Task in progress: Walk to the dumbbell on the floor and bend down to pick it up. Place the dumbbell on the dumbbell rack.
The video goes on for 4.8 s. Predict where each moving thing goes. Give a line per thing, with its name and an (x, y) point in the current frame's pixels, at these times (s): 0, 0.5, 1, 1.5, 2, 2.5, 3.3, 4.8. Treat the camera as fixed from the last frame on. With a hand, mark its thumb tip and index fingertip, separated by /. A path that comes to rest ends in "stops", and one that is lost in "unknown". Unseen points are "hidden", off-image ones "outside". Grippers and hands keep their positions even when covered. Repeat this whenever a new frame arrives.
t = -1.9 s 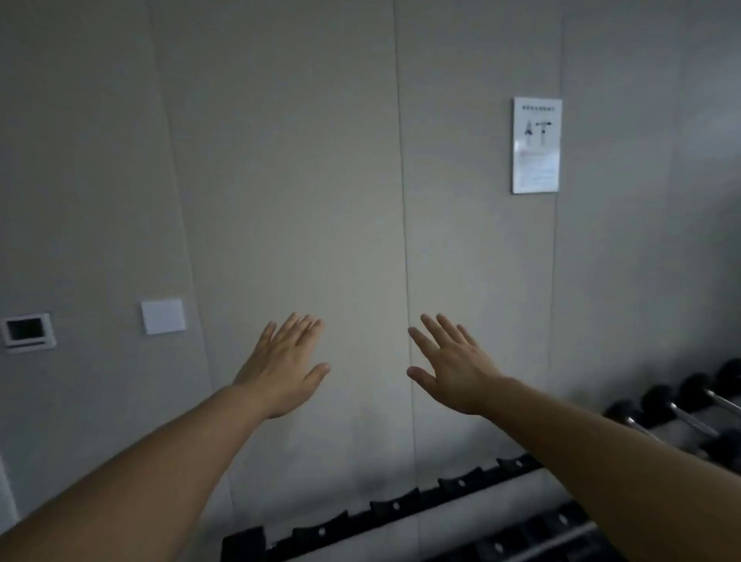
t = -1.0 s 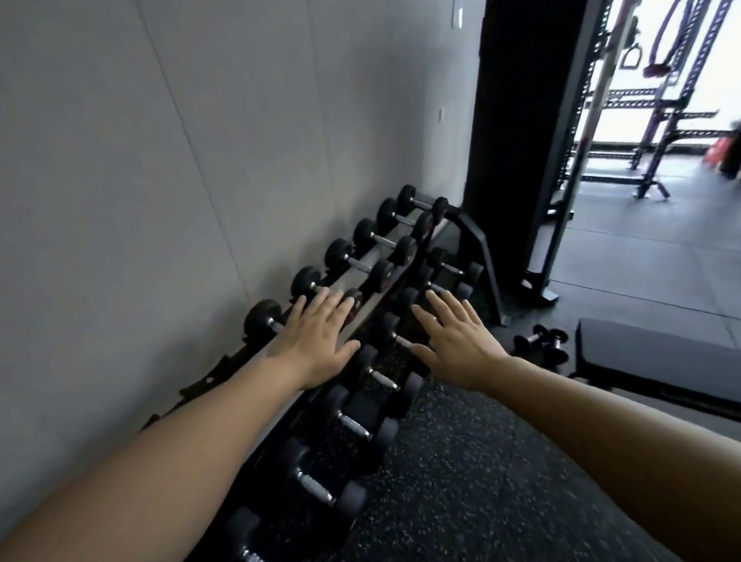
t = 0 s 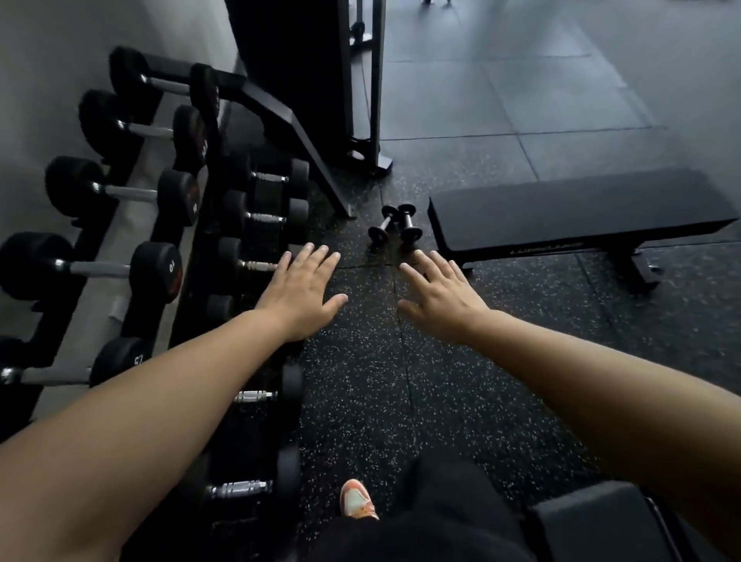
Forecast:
small black dumbbell with thin plates: (384, 225) (384, 225) (384, 225) (384, 225) (384, 225) (384, 225) (387, 227) (363, 189)
small black dumbbell with thin plates: (409, 224) (409, 224) (409, 224) (409, 224) (409, 224) (409, 224) (411, 228) (410, 187)
left hand: (344, 291)/(333, 249) (385, 218)/(377, 192) (400, 172)/(391, 154) (384, 147)/(379, 137) (389, 158)/(381, 154) (391, 196)/(388, 194) (393, 220)/(388, 226) (369, 179)/(366, 186)
right hand: (398, 299)/(405, 260) (424, 224)/(428, 200) (437, 178)/(438, 165) (416, 151)/(422, 144) (412, 151)/(417, 152) (410, 182)/(416, 186) (403, 222)/(409, 225) (404, 183)/(405, 180)

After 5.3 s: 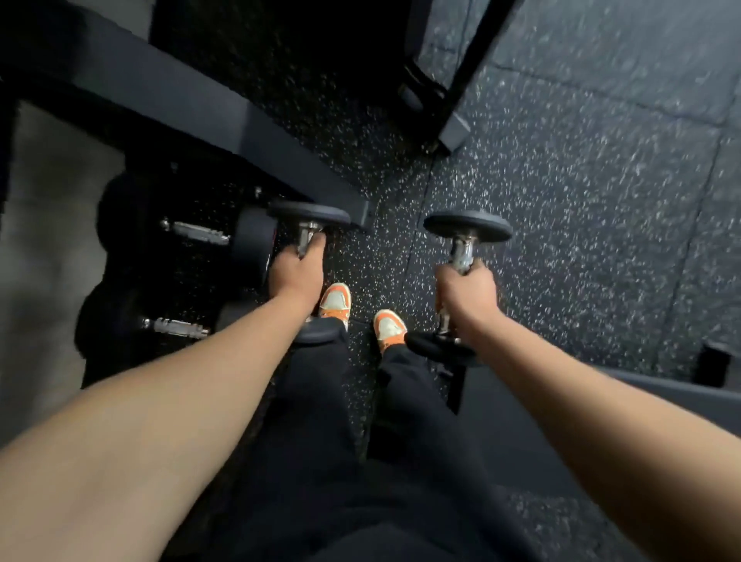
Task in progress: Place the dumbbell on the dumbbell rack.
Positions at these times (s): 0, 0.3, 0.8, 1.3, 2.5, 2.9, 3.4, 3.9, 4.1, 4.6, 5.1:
small black dumbbell with thin plates: (303, 272) (237, 405) outside outside outside outside outside outside outside outside outside
small black dumbbell with thin plates: (455, 287) (412, 340) outside outside outside outside outside outside outside outside outside
left hand: (319, 229)/(315, 262) (225, 350)/(249, 369) outside outside outside outside outside outside outside outside outside
right hand: (441, 273)/(447, 273) (382, 307)/(393, 321) outside outside outside outside outside outside outside outside outside

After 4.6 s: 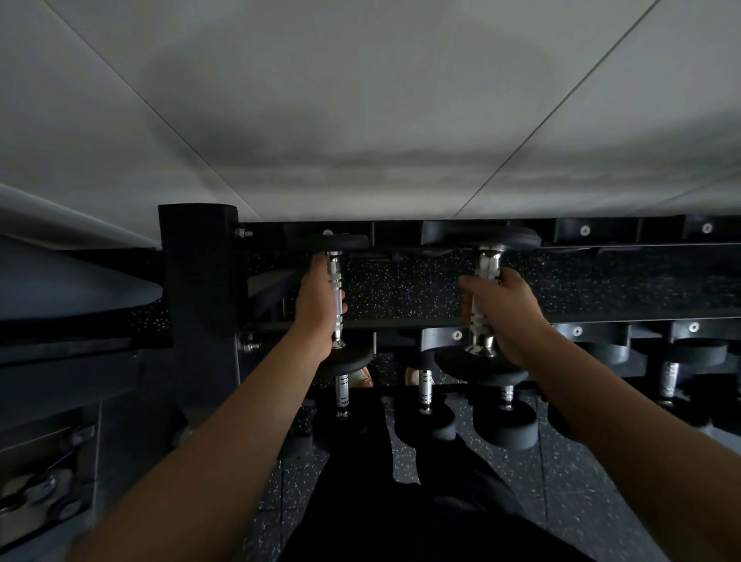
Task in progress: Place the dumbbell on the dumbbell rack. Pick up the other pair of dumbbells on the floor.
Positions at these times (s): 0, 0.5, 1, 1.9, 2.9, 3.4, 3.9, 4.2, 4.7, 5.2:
small black dumbbell with thin plates: (484, 301) (468, 296) stops
black dumbbell with thicker plates: (189, 483) (189, 483) (189, 483) (189, 483) (189, 483) (189, 481) (194, 479) (192, 485) (169, 530) outside
black dumbbell with thicker plates: (206, 440) (206, 440) (206, 440) (206, 440) (206, 440) (212, 441) (216, 437) (218, 438) (211, 485) outside
left hand: (322, 250)/(347, 269) (334, 295)/(329, 281) (335, 316)/(321, 279) outside outside/(134, 555) (187, 475)/(181, 474) (182, 468)/(183, 464) (180, 473)/(183, 468) (152, 514)/(160, 508) outside
right hand: (462, 279)/(469, 281) (454, 277)/(462, 270) (468, 280)/(477, 262) outside/(272, 538) (183, 518)/(192, 496) (205, 451)/(211, 435) (199, 444)/(208, 433) (202, 445)/(211, 435) (193, 483)/(202, 477) outside/(112, 560)

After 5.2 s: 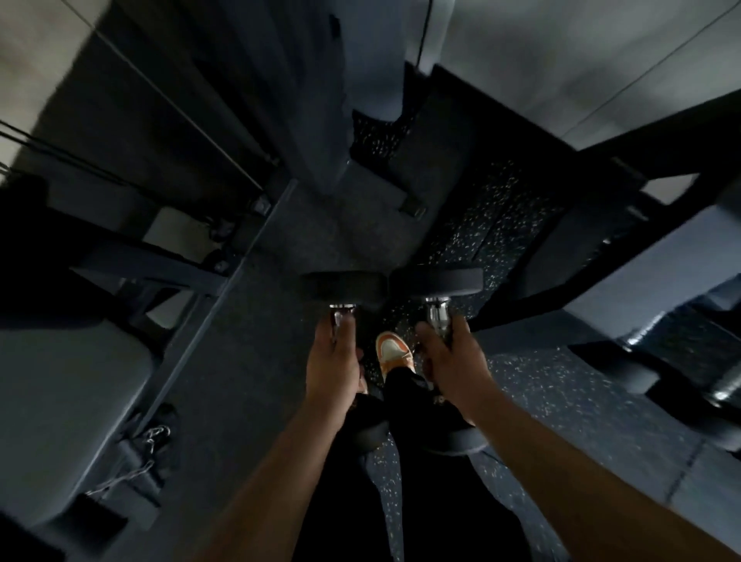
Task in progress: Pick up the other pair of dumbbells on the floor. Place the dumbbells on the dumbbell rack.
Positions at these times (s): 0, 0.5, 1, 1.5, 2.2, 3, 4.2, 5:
black dumbbell with thicker plates: (344, 359) (386, 474) outside outside outside outside outside outside
black dumbbell with thicker plates: (441, 357) outside outside outside outside outside outside outside
left hand: (348, 314)/(352, 317) (427, 420)/(434, 394) outside outside outside outside outside outside
right hand: (419, 324)/(429, 329) (586, 481)/(584, 496) outside outside outside outside outside outside

